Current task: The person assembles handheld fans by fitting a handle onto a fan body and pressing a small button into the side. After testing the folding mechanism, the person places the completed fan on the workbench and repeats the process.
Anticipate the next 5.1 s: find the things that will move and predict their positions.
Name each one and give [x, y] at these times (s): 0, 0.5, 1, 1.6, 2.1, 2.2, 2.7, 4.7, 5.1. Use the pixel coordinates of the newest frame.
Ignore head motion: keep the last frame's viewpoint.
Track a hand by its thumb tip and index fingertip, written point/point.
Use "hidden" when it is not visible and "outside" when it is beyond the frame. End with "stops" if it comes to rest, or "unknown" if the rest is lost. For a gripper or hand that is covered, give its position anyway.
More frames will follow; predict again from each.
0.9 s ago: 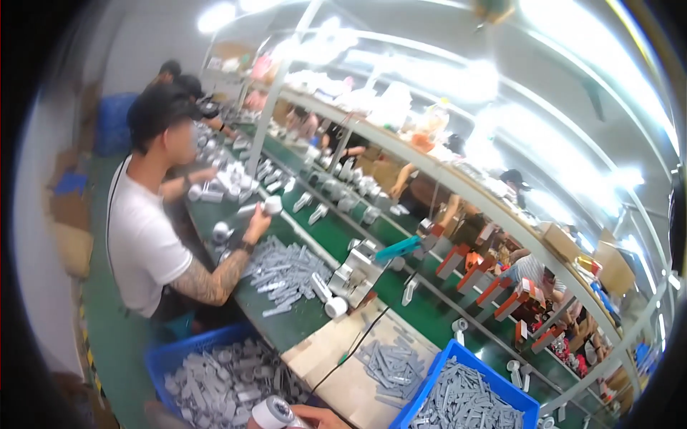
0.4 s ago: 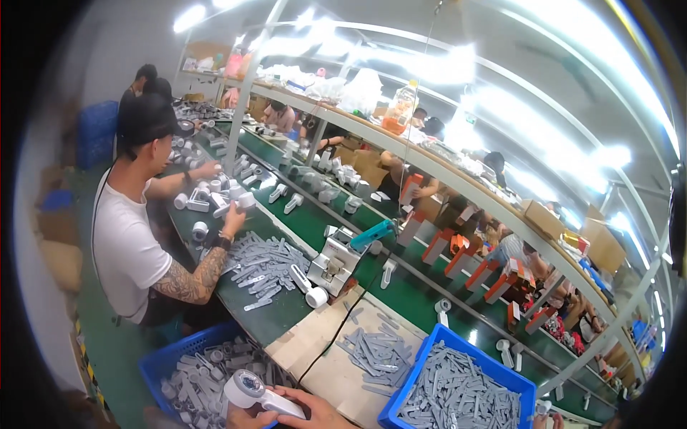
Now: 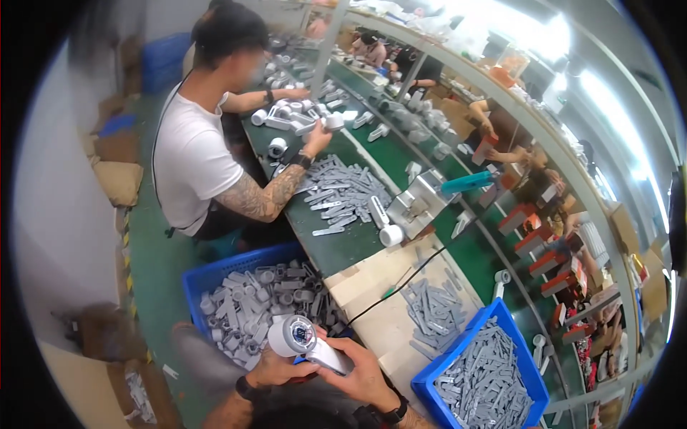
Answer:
white handheld fan: [307, 344] [308, 324] [304, 333] [467, 275] [467, 245] [473, 245] [467, 242] hidden hidden
left hand: [318, 366]/[318, 333] [320, 351]/[318, 315] [318, 353]/[320, 323] [330, 343]/[336, 330] [297, 340]/[299, 336] [303, 340]/[305, 336] [315, 359]/[318, 354] [109, 413]/[117, 418] [82, 309]/[87, 316]
right hand: [320, 369]/[326, 340] [333, 346]/[341, 322] [332, 353]/[339, 325] [469, 293]/[475, 284] [470, 248]/[478, 249] [472, 246]/[480, 248] [438, 308]/[440, 304] [251, 397]/[252, 394] [226, 345]/[232, 343]

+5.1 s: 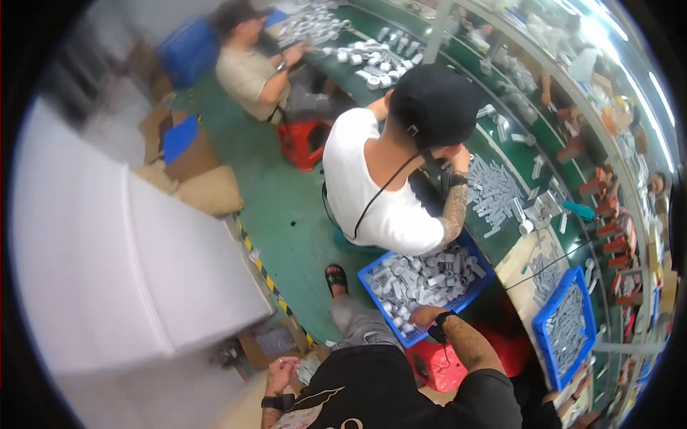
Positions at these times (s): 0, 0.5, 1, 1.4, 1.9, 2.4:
red plastic stool: [438, 365] [438, 365] [438, 365] [448, 358] [424, 390] [345, 362]
left hand: [287, 363]/[293, 364] [260, 260]/[264, 261] [249, 247]/[243, 250] [293, 314]/[289, 307] [362, 375]/[367, 368] [257, 253]/[261, 250]
right hand: [406, 324]/[406, 320] [357, 304]/[355, 310] [355, 363]/[353, 366] [434, 355]/[442, 358] [415, 397]/[427, 407] [365, 382]/[392, 391]

